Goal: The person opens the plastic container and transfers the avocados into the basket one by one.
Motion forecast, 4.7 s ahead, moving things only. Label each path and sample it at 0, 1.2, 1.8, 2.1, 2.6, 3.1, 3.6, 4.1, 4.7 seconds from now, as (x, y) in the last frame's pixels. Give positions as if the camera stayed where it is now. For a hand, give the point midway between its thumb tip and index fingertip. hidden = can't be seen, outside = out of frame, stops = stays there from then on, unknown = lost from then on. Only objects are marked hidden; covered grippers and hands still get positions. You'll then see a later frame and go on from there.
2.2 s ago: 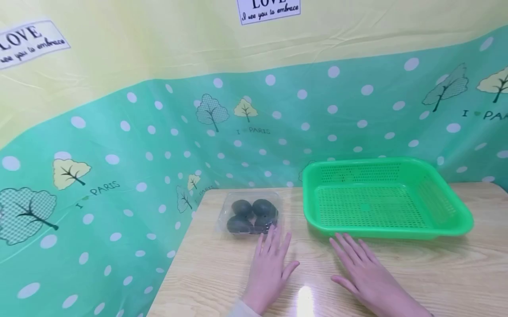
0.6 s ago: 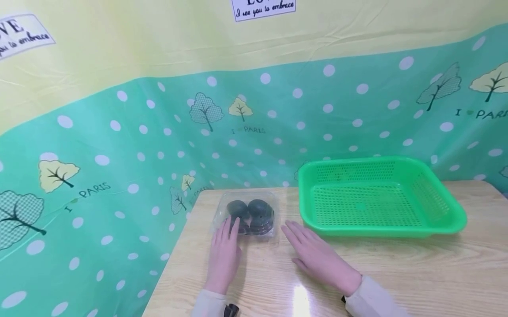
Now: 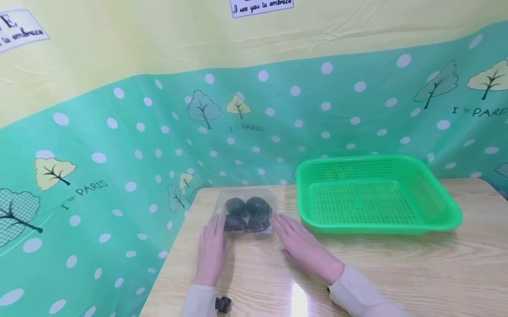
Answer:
right hand: (275, 236) (263, 225) (263, 224) (261, 223) (257, 222) (255, 222) (254, 221) stops

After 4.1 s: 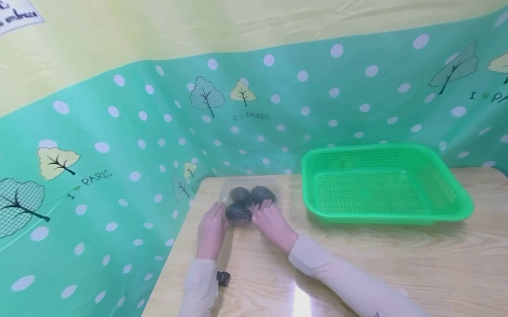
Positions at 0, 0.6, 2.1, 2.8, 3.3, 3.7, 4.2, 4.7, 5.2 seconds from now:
left hand: (222, 214) (222, 212) (220, 210) (219, 207) (217, 206) (216, 202) (214, 195) (213, 191) (213, 187)
right hand: (259, 210) (257, 209) (257, 208) (255, 205) (257, 202) (258, 199) (260, 195) (265, 192) (264, 188)

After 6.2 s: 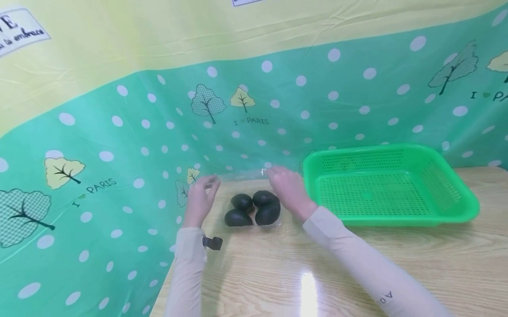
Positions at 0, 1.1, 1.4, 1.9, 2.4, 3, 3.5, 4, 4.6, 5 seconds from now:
clear plastic clamshell container: (248, 198) (249, 196) (249, 195) (249, 192) (250, 189) stops
left hand: (214, 179) (210, 174) (210, 173) (206, 167) (208, 169) (211, 184) (212, 200) (213, 205) (215, 208) (216, 209)
right hand: (269, 177) (268, 166) (268, 166) (268, 162) (271, 158) (262, 181) (260, 209) (263, 215) stops

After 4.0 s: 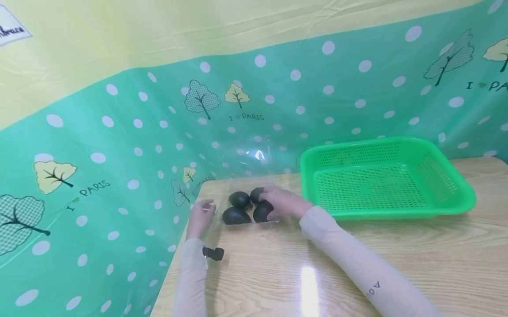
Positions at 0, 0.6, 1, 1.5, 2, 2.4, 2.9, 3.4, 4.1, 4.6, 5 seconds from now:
dark green avocado: (264, 211) (263, 211) (263, 212) (263, 212) (262, 212) (260, 212) (257, 210) (259, 205) (275, 192) (288, 188) (300, 182)
left hand: (210, 203) (212, 207) (213, 207) (214, 209) (214, 213) stops
right hand: (260, 213) (262, 215) (262, 214) (260, 215) (259, 215) (257, 216) (254, 212) (257, 206) (271, 194) (285, 187) (297, 184)

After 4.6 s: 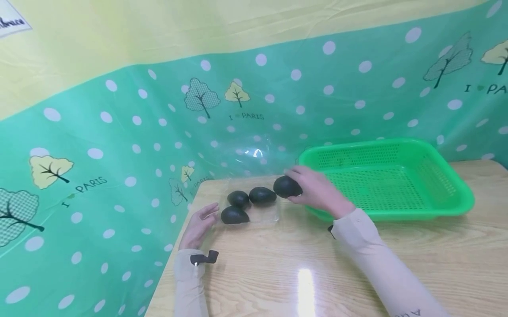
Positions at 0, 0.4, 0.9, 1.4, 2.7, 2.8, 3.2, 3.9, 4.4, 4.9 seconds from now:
dark green avocado: (287, 187) (299, 181) (312, 179) (320, 181) (323, 194) (323, 194) (323, 196) (323, 201) stops
right hand: (284, 187) (297, 184) (311, 181) (321, 184) (324, 196) (324, 196) (323, 192) (307, 177) (291, 176) (275, 182)

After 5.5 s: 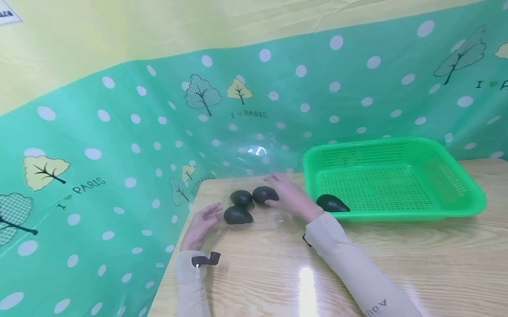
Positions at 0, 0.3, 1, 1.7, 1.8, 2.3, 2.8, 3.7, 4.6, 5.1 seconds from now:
dark green avocado: (265, 195) (264, 195) (263, 196) (262, 198) (262, 199) (261, 196) (261, 193) (278, 185) (306, 177) (319, 175)
right hand: (263, 191) (261, 192) (259, 198) (257, 199) (256, 199) (256, 198) (256, 195) (273, 186) (300, 178) (314, 177)

